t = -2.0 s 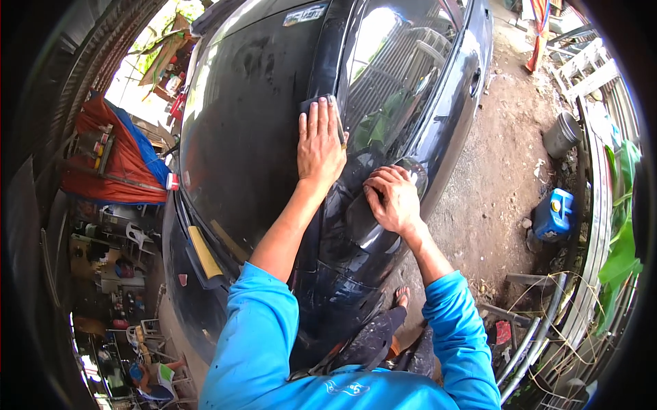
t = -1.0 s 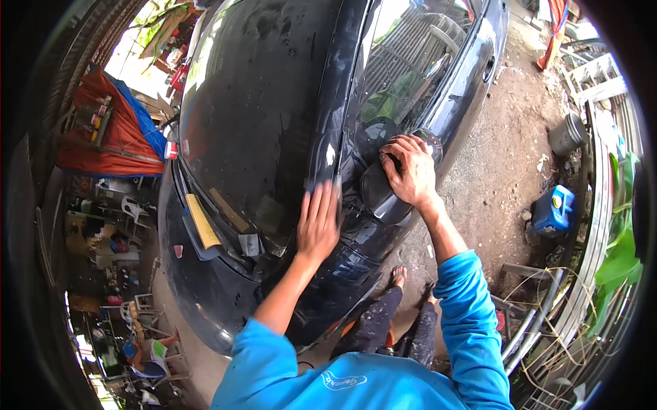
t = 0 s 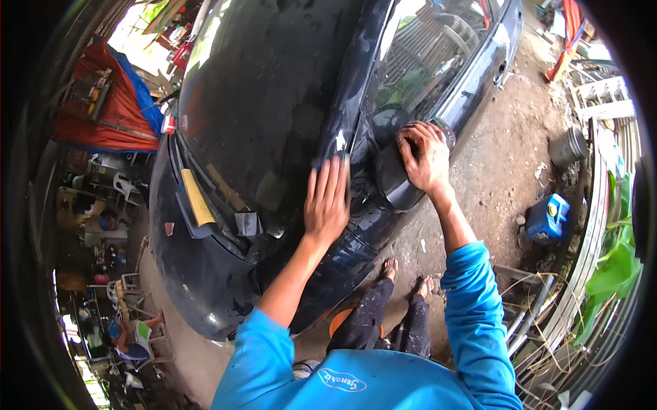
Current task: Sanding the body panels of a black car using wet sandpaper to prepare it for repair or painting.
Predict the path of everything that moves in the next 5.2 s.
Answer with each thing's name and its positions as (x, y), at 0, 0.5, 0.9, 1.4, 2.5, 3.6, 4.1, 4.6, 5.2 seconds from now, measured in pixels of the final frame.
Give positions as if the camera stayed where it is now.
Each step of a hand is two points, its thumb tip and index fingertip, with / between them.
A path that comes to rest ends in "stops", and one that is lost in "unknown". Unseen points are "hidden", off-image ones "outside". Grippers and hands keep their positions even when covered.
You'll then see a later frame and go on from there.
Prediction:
sanding block wrapped in dark sandpaper: (332, 169) (313, 262) (346, 219) (331, 130) (386, 23) (366, 41) outside outside outside
left hand: (345, 194)/(340, 167) (324, 258)/(327, 246) (296, 233)/(295, 225) (291, 202)/(294, 192) (318, 158)/(320, 147) stops
right hand: (403, 137)/(404, 131) (359, 244)/(354, 210) (341, 234)/(334, 202) (310, 167)/(327, 133) (368, 53)/(384, 25) (375, 61)/(362, 29) (392, 13)/outside (366, 15)/outside (367, 7)/outside

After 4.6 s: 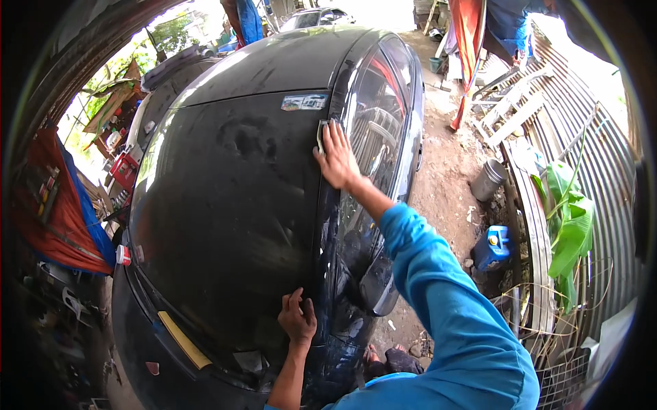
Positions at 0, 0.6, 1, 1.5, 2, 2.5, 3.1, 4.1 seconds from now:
sanding block wrapped in dark sandpaper: (325, 136) (330, 135) (328, 148) (335, 138) (326, 157) (329, 174) (313, 289) (312, 324)
left hand: (308, 298)/(300, 288) (306, 296)/(300, 288) (308, 298)/(302, 290) (312, 297)/(307, 288) (312, 296)/(307, 288) (310, 295)/(306, 287) (293, 301)/(293, 291) (271, 302)/(279, 290)
right hand: (316, 161)/(326, 134) (315, 152)/(332, 122) (311, 170)/(328, 140) (321, 155)/(338, 129) (314, 172)/(329, 147) (317, 192)/(334, 165) (305, 287)/(317, 258) (301, 331)/(310, 301)

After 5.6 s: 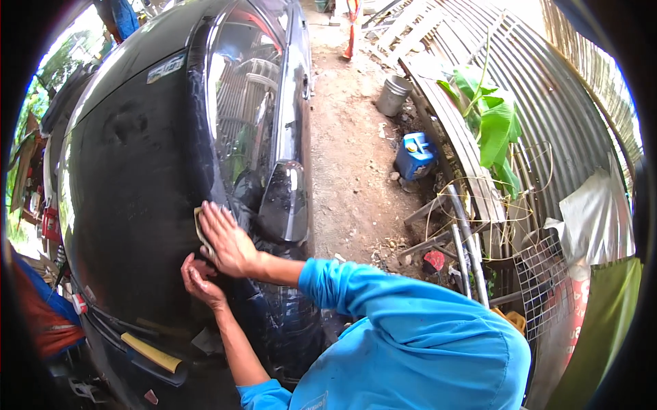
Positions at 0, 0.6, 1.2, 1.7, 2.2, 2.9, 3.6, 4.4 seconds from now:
sanding block wrapped in dark sandpaper: (205, 227) (286, 318) (261, 313) (228, 295) (242, 289) (231, 295) (234, 284) (206, 203)
left hand: (188, 270)/(191, 255) (255, 315)/(244, 306) (273, 311)/(250, 306) (239, 299)/(221, 286) (253, 296)/(237, 282) (244, 300)/(222, 289) (248, 282)/(220, 276) (212, 213)/(202, 212)
right hand: (210, 261)/(205, 226) (286, 314)/(290, 311) (305, 303)/(301, 297) (358, 281)/(354, 277) (354, 279)/(351, 274) (358, 278)/(355, 273) (350, 282)/(347, 277) (345, 283)/(342, 279)

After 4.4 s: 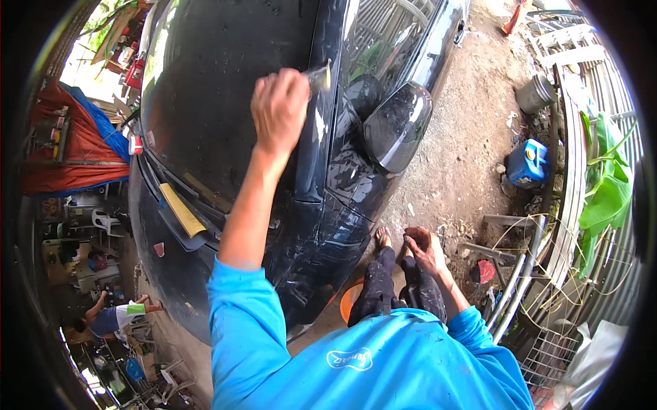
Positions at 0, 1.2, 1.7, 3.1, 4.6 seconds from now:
sanding block wrapped in dark sandpaper: (311, 82) (311, 114) (307, 76) outside (314, 74)
left hand: (313, 95)/(303, 89) (324, 113)/(329, 90) (321, 84)/(323, 62) (329, 7)/outside (328, 80)/(327, 58)
right hand: (405, 238)/(405, 233) (433, 234)/(432, 229) (436, 232)/(436, 227) (445, 233)/(444, 229) (444, 227)/(444, 223)

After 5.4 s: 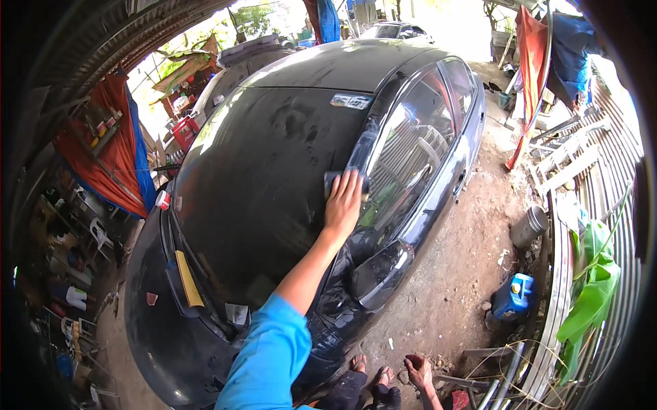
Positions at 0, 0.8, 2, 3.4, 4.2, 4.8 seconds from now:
sanding block wrapped in dark sandpaper: (346, 186) (319, 263) (296, 318) (275, 393) outside outside
left hand: (359, 199)/(360, 180) (331, 264)/(336, 248) (300, 319)/(310, 308) (267, 391)/(264, 388) outside outside
right hand: (406, 360)/(407, 358) (411, 367)/(412, 365) (404, 371)/(403, 368) (295, 341)/(302, 314) (281, 368)/(269, 346) (282, 384)/(271, 369)

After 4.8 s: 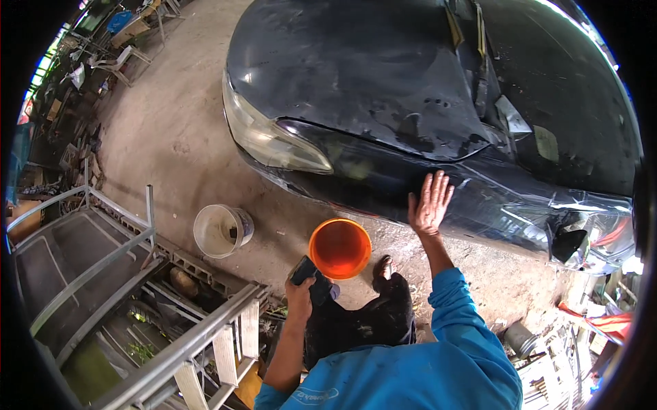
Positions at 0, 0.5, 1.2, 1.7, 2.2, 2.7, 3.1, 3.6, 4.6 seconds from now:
sanding block wrapped in dark sandpaper: (303, 272) (303, 213) (361, 245) (341, 227) (337, 223) (321, 222) (335, 228) (335, 228) (300, 234)
left hand: (315, 278)/(307, 265) (306, 215)/(298, 190) (362, 250)/(368, 237) (344, 233)/(345, 232) (341, 223)/(342, 220) (329, 221)/(329, 218) (340, 222)/(340, 220) (341, 223)/(340, 221) (308, 223)/(309, 213)
right hand: (410, 192)/(430, 172) (421, 192)/(442, 173) (417, 189)/(425, 175) (411, 187)/(417, 179) (354, 233)/(351, 231) (371, 202)/(363, 203) (491, 195)/(509, 193) (368, 180)/(387, 168) (345, 210)/(341, 212)

